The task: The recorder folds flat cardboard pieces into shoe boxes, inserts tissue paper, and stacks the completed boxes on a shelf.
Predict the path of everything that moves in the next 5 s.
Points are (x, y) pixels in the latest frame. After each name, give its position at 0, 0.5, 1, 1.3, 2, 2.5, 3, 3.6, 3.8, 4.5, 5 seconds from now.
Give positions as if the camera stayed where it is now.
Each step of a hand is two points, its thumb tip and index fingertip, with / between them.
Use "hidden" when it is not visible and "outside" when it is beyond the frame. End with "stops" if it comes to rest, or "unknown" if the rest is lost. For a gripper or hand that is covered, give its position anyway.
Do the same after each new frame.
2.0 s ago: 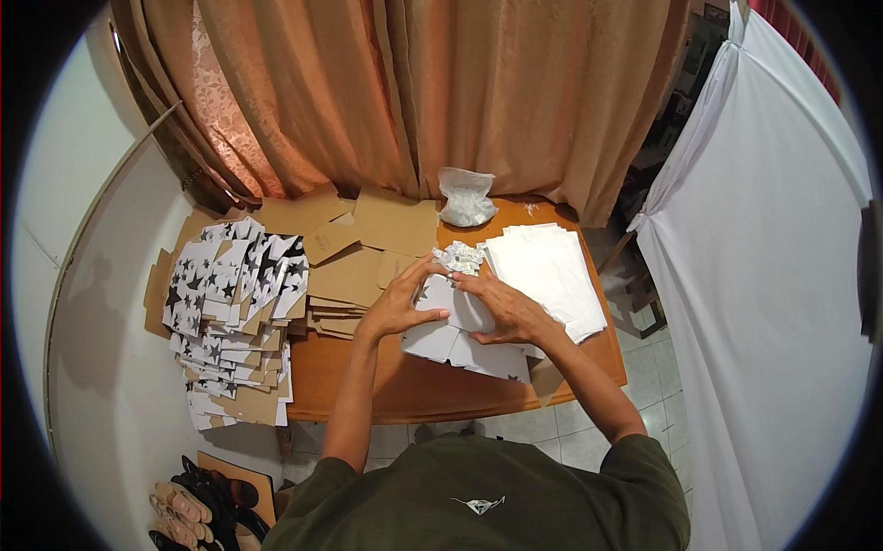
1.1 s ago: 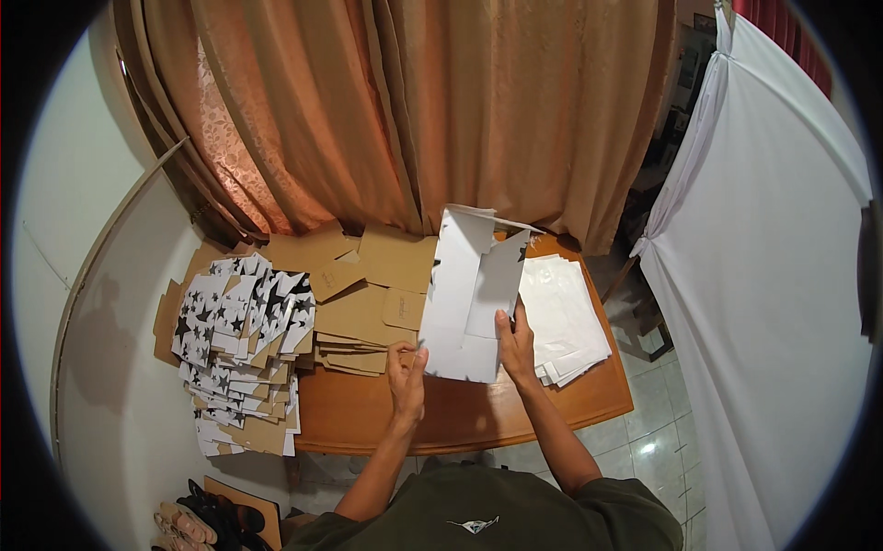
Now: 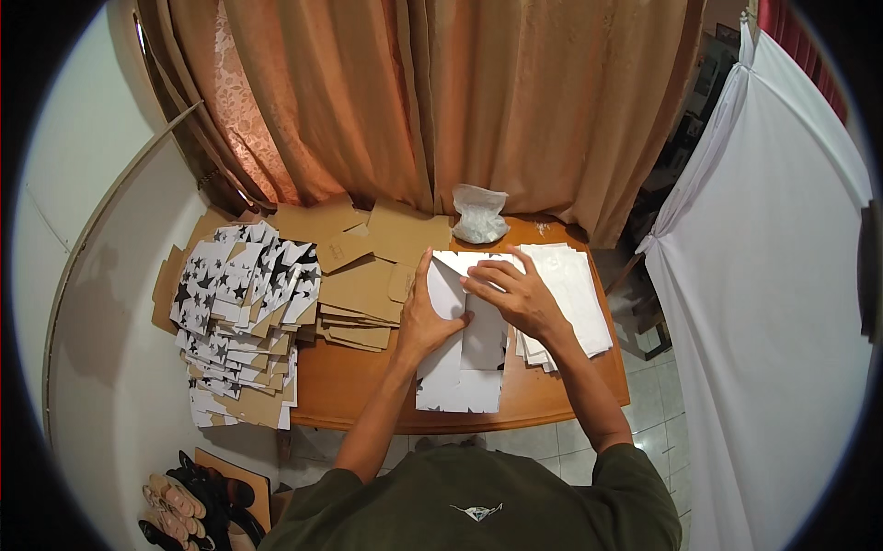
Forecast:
star-patterned shoe box: (462, 335) (457, 328) (461, 332) (460, 321) (468, 302) (470, 252) (462, 286) (446, 317) (445, 338) (444, 351) (443, 349)
left hand: (468, 316)/(428, 247) (460, 312)/(433, 245) (466, 312)/(439, 244) (467, 310)/(437, 243) (474, 309)/(437, 253) (434, 278)/(415, 271) (381, 302)/(377, 285) (379, 347)/(386, 341) (394, 374)/(389, 360) (416, 407)/(396, 374) (406, 395)/(397, 373)
right hand: (489, 294)/(467, 274) (493, 304)/(478, 297) (497, 305)/(482, 300) (492, 317)/(470, 300) (486, 297)/(525, 258) (485, 313)/(511, 278) (537, 295)/(560, 278) (500, 374)/(516, 348) (493, 395)/(506, 372) (481, 406)/(497, 367) (479, 398)/(497, 366)

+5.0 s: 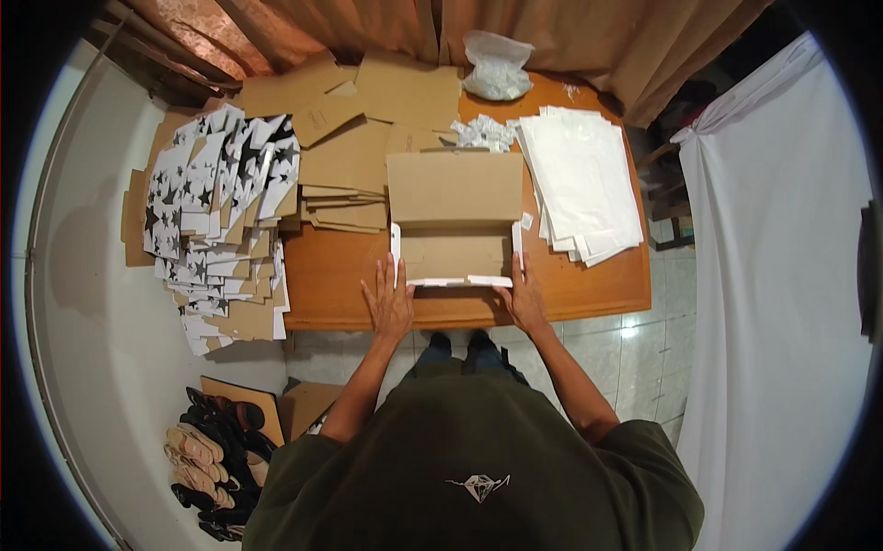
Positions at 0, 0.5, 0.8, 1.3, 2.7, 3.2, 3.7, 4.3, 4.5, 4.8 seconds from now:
star-patterned shoe box: (455, 230) (467, 227) (440, 154) stops
white tissue paper sheet: (584, 182) (584, 182) (584, 182) (581, 181) (578, 159) (504, 194) (464, 234) (463, 238) (461, 240) (457, 255)
left hand: (412, 285)/(401, 259) (424, 269)/(413, 240) (500, 243)/(492, 219) (555, 221)/(543, 203) (579, 196)/(562, 184) (414, 218)/(397, 213) (388, 252)/(371, 234) (438, 261)/(450, 232) (436, 271)/(448, 236) (433, 287)/(446, 245)
right hand: (495, 287)/(517, 250) (510, 281)/(541, 252) (555, 267)/(581, 248) (601, 234)/(612, 221) (613, 174)/(614, 159) (578, 189)/(573, 169) (530, 241)/(543, 233) (485, 251)/(473, 232) (479, 259)/(469, 235) (477, 265)/(466, 246)

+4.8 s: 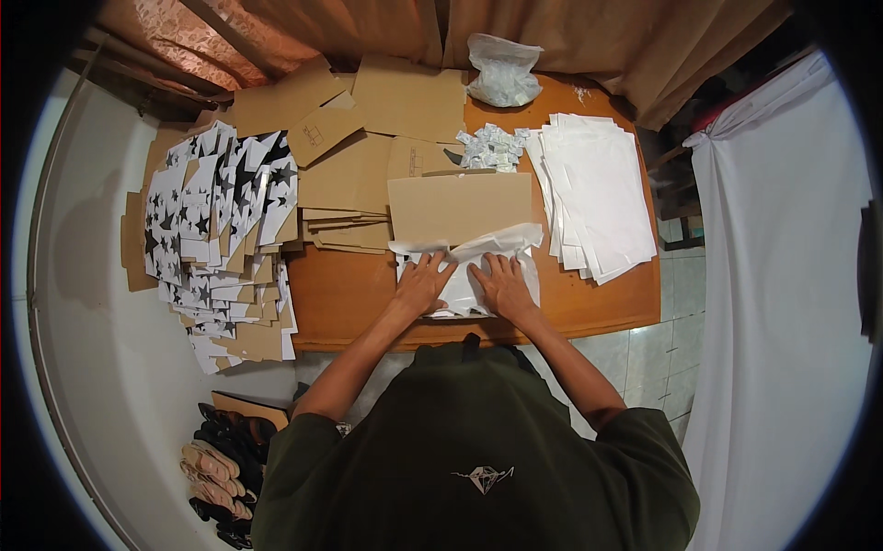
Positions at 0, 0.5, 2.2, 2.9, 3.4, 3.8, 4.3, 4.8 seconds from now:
left hand: (441, 305)/(453, 262) (437, 307)/(453, 261) (417, 278)/(445, 251) (479, 256)/(479, 228) (552, 269)/(543, 244) (525, 256)/(513, 242) (523, 249)/(519, 241) (522, 236)/(519, 232)
right hand: (486, 283)/(474, 263) (485, 282)/(471, 259) (479, 266)/(461, 244) (527, 261)/(526, 241) (562, 256)/(561, 242) (541, 242)/(536, 235) (532, 240)/(528, 233) (534, 232)/(535, 225)

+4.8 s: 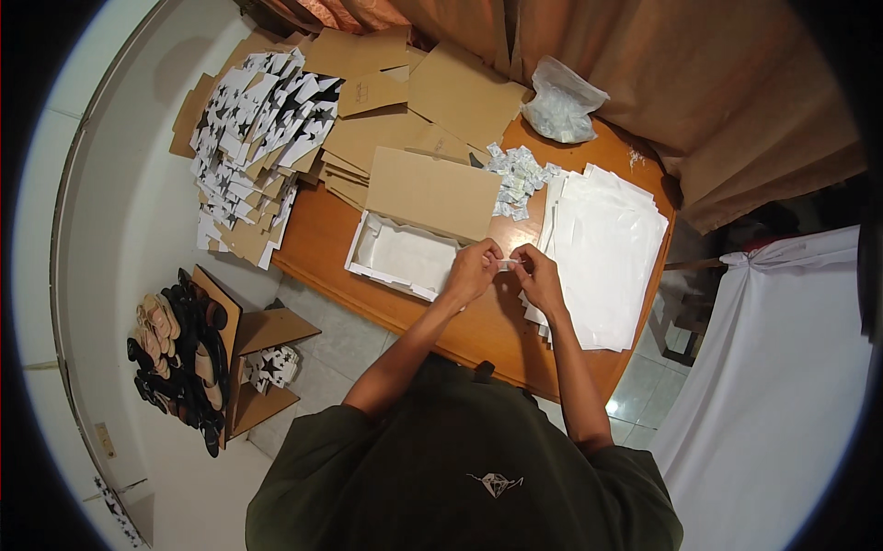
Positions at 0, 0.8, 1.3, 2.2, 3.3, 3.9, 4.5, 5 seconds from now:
star-patterned shoe box: (421, 225) (421, 225) (415, 225) (387, 256) (412, 253) stops
small silica gel packet: (506, 263) (414, 246) hidden hidden hidden hidden hidden hidden
left hand: (497, 263)/(495, 257) (419, 258)/(421, 235) (424, 165)/(429, 148) (387, 246)/(392, 233) (401, 290)/(406, 278) stops
right hand: (509, 264)/(514, 259) (431, 256)/(442, 244) (457, 187)/(463, 167) (428, 259)/(428, 243) (423, 301)/(421, 285) stops

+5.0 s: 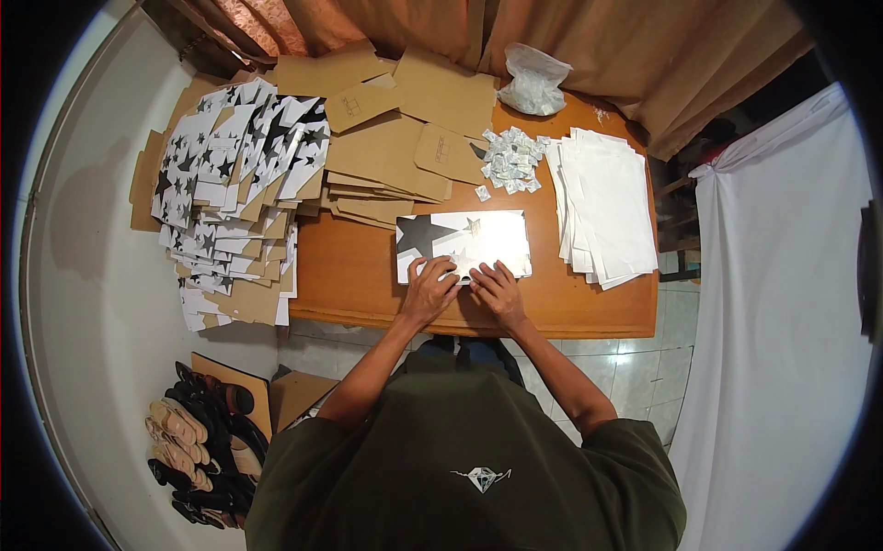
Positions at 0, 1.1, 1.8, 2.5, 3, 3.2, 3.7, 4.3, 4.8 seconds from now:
star-patterned shoe box: (462, 245) (461, 245) (460, 245) (454, 247) (455, 272) (459, 302) (435, 500) outside outside
left hand: (457, 288)/(456, 279) (457, 285)/(460, 271) (458, 285)/(461, 271) (506, 295)/(490, 286) (520, 312)/(458, 315) (494, 339)/(441, 348) (482, 490)/(439, 528) outside outside
right hand: (478, 293)/(472, 281) (477, 286)/(474, 280) (473, 285)/(473, 275) (509, 217)/(503, 204) (518, 279)/(498, 238) (517, 313)/(492, 262) (487, 467)/(447, 465) outside outside

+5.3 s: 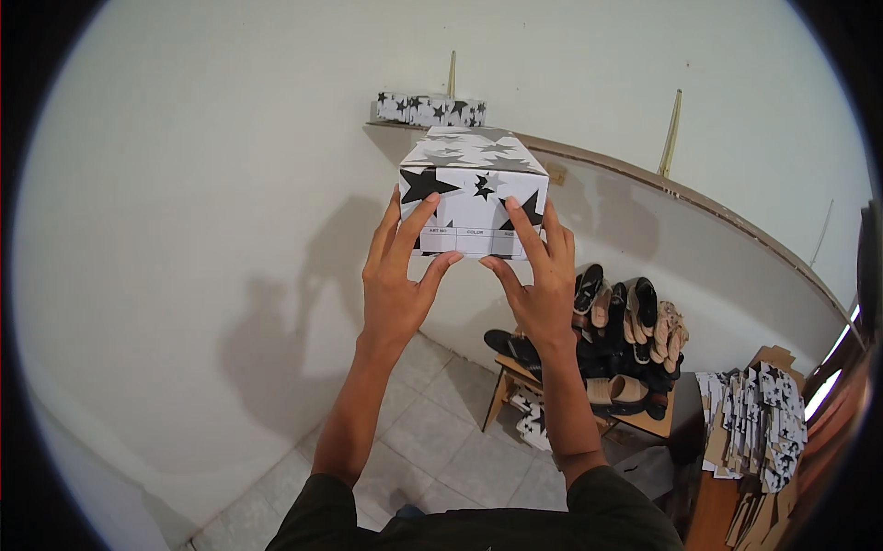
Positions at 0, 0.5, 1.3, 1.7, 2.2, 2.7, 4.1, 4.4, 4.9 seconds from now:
star-patterned shoe box: (473, 197) (494, 140) (512, 123) (522, 136) (524, 144) (524, 142) (506, 133) (506, 133) hidden
left hand: (454, 254)/(430, 197) (434, 158)/(419, 119) (460, 122)/(452, 98) (466, 129)/(461, 106) (466, 137)/(462, 119) (467, 136)/(466, 126) (498, 298)/(515, 306) (525, 349)/(545, 359) (622, 407)/(639, 418)
right hand: (485, 260)/(506, 201) (458, 164)/(467, 122) (473, 126)/(479, 101) (478, 131)/(486, 113) (473, 136)/(485, 125) (463, 139)/(482, 132) (481, 328)/(510, 342) (499, 394)/(529, 420) (612, 452)/(638, 474)

